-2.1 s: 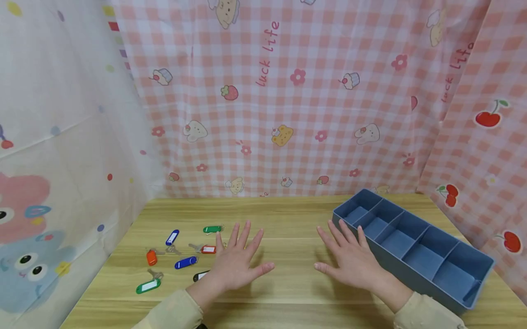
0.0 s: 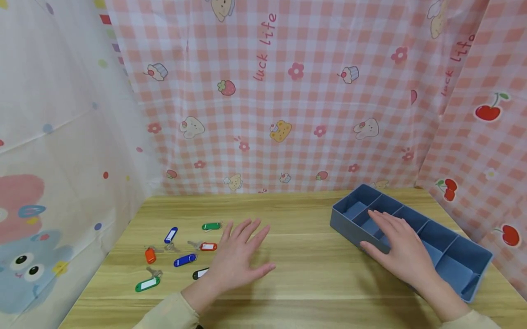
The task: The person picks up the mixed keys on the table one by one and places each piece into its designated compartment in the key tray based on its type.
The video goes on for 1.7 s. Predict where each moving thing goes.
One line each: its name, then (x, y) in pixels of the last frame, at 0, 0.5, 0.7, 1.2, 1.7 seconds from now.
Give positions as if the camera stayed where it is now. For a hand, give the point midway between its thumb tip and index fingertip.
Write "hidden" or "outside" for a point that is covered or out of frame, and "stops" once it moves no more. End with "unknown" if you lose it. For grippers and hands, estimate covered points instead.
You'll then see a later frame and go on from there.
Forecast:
left hand: (270, 242) (268, 241) (266, 240) (260, 240) (251, 239)
right hand: (358, 226) (380, 224) (390, 224) (412, 226) (431, 226)

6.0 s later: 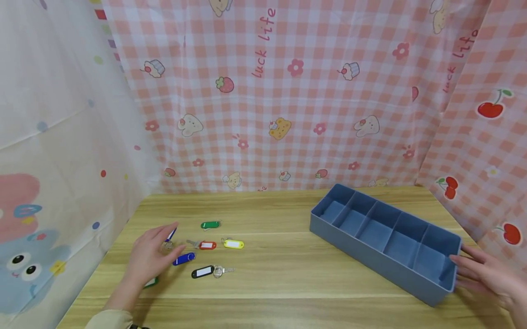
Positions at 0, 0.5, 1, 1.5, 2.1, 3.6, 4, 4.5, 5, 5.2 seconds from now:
blue five-compartment tray: (384, 239) (370, 238) (358, 237) (345, 237) (330, 237) (313, 242) (311, 242) stops
left hand: (185, 232) (176, 234) (168, 237) (160, 238) (152, 241) stops
right hand: (446, 246) (430, 239) (416, 235) (401, 231) (384, 227) (363, 222) (361, 221) (359, 219) stops

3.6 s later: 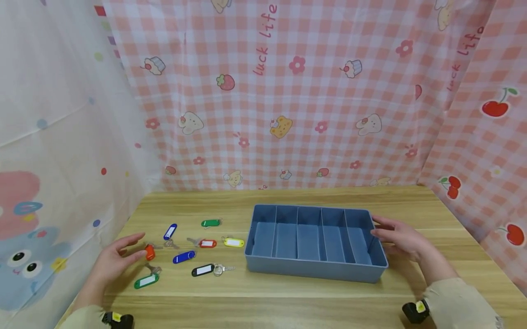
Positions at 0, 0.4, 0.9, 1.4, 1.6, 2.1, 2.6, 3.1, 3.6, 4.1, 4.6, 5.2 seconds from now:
key with orange-red tag: (150, 252) (150, 252) (150, 252) (150, 252) (150, 252) (150, 252) (150, 252) (150, 251) (151, 254) (152, 251) (156, 243) (167, 236)
left hand: (150, 238) (151, 236) (150, 236) (151, 237) (152, 240) (151, 242) (151, 241) (150, 242) (150, 242) (152, 238) (156, 232) (165, 223)

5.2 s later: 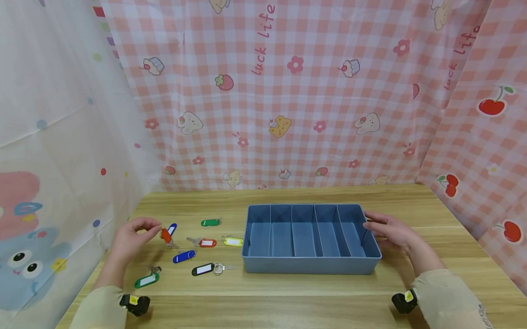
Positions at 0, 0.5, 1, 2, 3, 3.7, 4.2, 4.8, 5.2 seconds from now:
key with orange-red tag: (166, 236) (179, 230) (191, 226) (217, 221) (260, 220) (287, 219) (307, 220) (331, 222) (345, 224)
left hand: (165, 223) (177, 218) (189, 215) (215, 209) (258, 207) (285, 206) (305, 209) (329, 209) (342, 210)

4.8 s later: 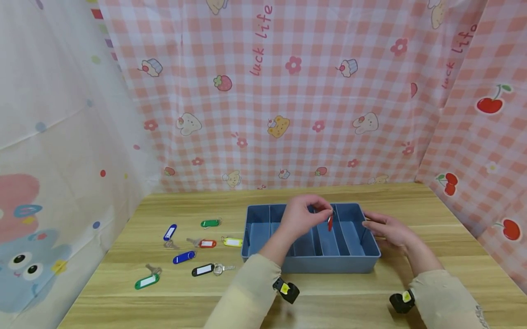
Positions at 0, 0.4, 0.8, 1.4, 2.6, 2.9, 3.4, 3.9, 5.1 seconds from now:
key with orange-red tag: (330, 222) (344, 223) (349, 220) (348, 217) (349, 235) stops
left hand: (328, 209) (341, 210) (346, 206) (345, 204) (344, 203) (344, 202) (342, 203) (338, 202) (316, 206)

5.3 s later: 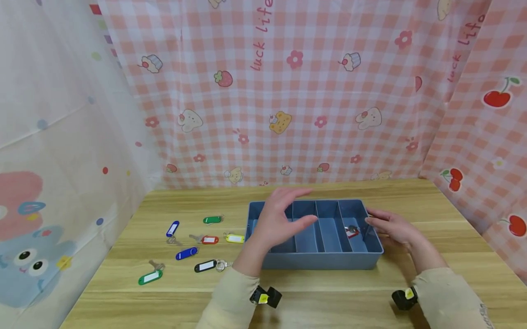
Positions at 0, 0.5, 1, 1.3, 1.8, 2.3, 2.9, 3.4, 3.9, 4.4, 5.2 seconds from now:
left hand: (310, 203) (286, 199) (263, 199) (252, 201) (236, 204) (222, 208) (213, 218) (212, 226) (211, 230) stops

